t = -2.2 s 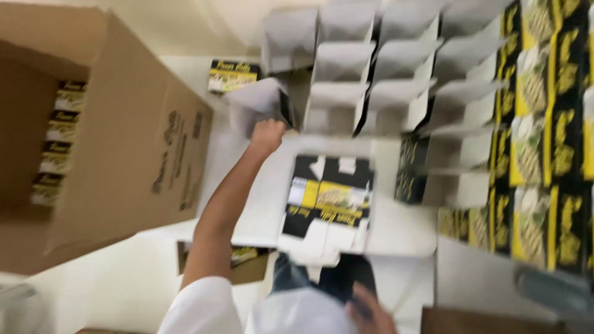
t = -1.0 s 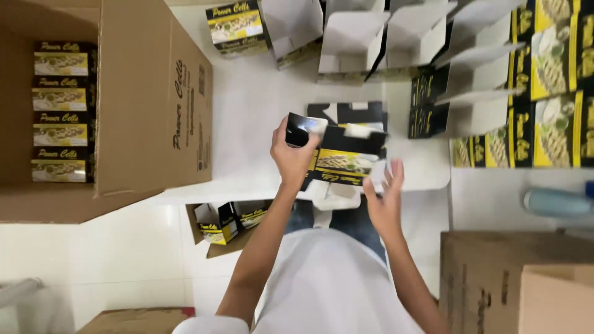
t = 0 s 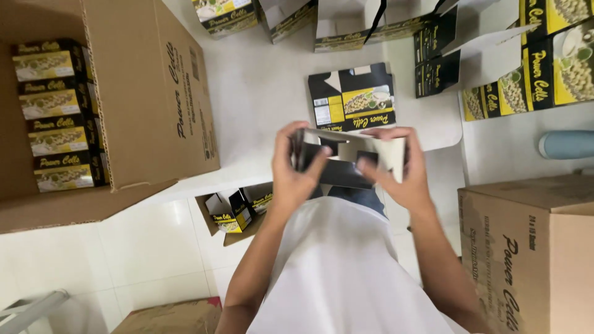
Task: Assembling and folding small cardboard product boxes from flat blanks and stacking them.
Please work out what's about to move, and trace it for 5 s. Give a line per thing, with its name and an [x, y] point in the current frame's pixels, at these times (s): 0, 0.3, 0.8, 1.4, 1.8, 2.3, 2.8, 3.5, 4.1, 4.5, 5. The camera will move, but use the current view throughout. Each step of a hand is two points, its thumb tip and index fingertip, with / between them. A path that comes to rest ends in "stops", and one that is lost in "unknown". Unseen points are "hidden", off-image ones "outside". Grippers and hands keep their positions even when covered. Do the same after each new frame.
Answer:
black and yellow product box: [347, 160] [340, 168] [333, 174] [337, 175] [330, 183] [331, 177] [336, 181] [366, 195] [365, 189] [365, 196] [368, 200]
left hand: [328, 151]/[305, 126] [335, 164]/[320, 136] [313, 163]/[297, 141] [329, 164]/[311, 145] [321, 159]/[303, 157] [318, 154]/[302, 154] [322, 153]/[308, 153] [347, 214]/[354, 177] [358, 206]/[354, 173] [356, 229]/[361, 191] [360, 228]/[359, 194]
right hand: [361, 166]/[382, 139] [381, 178]/[371, 135] [385, 200]/[374, 168] [359, 173]/[374, 160] [348, 208]/[344, 174] [345, 185]/[359, 164] [355, 181]/[364, 159] [373, 173]/[373, 168] [372, 170]/[370, 162] [385, 176]/[366, 174] [375, 194]/[369, 170]

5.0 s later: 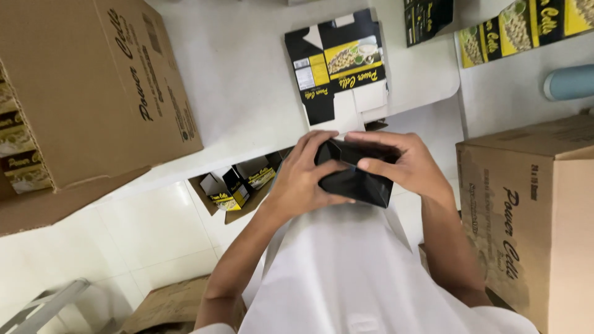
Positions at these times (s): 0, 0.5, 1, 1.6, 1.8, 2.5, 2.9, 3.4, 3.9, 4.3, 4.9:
black and yellow product box: [353, 172] [348, 161] [314, 115] outside outside outside stops
black and yellow product box: [337, 67] [337, 67] [337, 67] [337, 67] [337, 67] [323, 65] [305, 102] [315, 114] [330, 125] [333, 139] [339, 147]
left hand: [349, 200]/[344, 166] [351, 191]/[325, 119] [340, 149]/[335, 136] outside outside [281, 48]/[266, 47] [253, 80]/[245, 76] [277, 119]/[221, 90] [286, 146]/[294, 96] [326, 152]/[293, 100] [325, 161]/[309, 129]
right hand: [361, 163]/[353, 137] [352, 208]/[346, 155] [344, 157]/[352, 126] [387, 139]/[388, 126] [385, 121]/[390, 109] [362, 107]/[372, 84] [340, 92]/[341, 81] [348, 123]/[357, 99] [360, 132]/[384, 75] [342, 143]/[365, 106] [355, 118]/[346, 115]

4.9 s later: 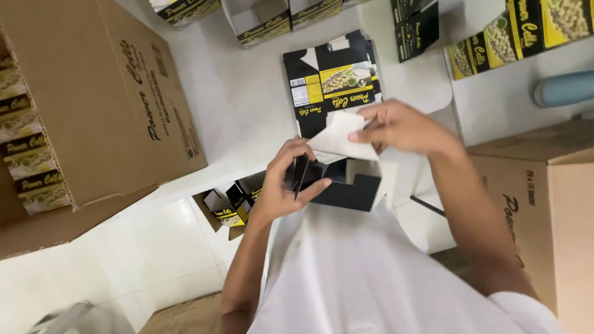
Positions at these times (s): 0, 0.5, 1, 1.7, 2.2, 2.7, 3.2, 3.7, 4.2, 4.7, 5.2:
black and yellow product box: [340, 167] [330, 176] [336, 162] [341, 176] [346, 185] [343, 183] [352, 177] [355, 182] [352, 176] [361, 148] [382, 119]
left hand: [327, 181]/[312, 152] [324, 176]/[309, 153] [319, 157]/[309, 155] [325, 201]/[315, 150] [334, 206]/[334, 179] [336, 185]/[325, 158] [349, 220]/[337, 155] [350, 215]/[327, 161] [346, 207]/[326, 157] [360, 186]/[338, 135] [356, 142]/[352, 141]
right hand: [354, 140]/[345, 136] [360, 190]/[363, 162] [350, 175]/[363, 158] [352, 158]/[354, 151] [349, 164]/[353, 156] [351, 162]/[354, 156] [368, 154]/[367, 145] [359, 180]/[360, 158] [360, 219]/[349, 169] [362, 194]/[358, 146] [412, 147]/[403, 125]

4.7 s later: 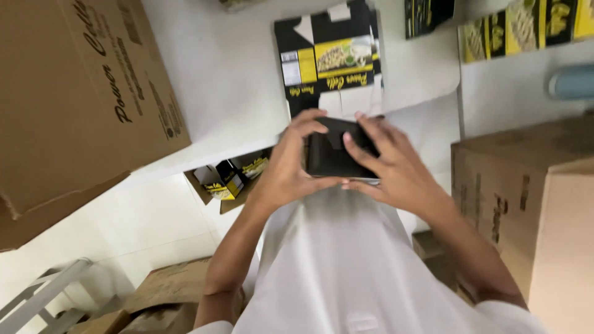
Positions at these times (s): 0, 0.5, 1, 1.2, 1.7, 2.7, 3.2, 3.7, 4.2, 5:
black and yellow product box: [342, 148] [382, 102] [385, 87] [393, 73] [399, 66] outside stops
black and yellow product box: [329, 61] [329, 61] [329, 61] [329, 61] [327, 60] [270, 71] [256, 79] [278, 105] [317, 130] [326, 164]
stack of flat box blanks: [330, 64] [330, 64] [330, 64] [330, 64] [330, 65] [272, 73] stops
left hand: [344, 182]/[322, 127] [349, 128]/[347, 125] [377, 115]/[375, 109] [397, 112]/[399, 101] [323, 117]/[317, 115] [233, 54]/[209, 74] [217, 59]/[189, 57] [245, 119]/[224, 84] [266, 145]/[255, 100] [301, 154]/[291, 145]
right hand: [348, 188]/[346, 137] [411, 136]/[406, 109] [398, 114]/[418, 74] [411, 82]/[411, 76] [405, 92]/[400, 80] [397, 118]/[387, 122] [380, 134]/[378, 126] [315, 105]/[326, 59] [344, 129]/[354, 97] [329, 141]/[331, 135]

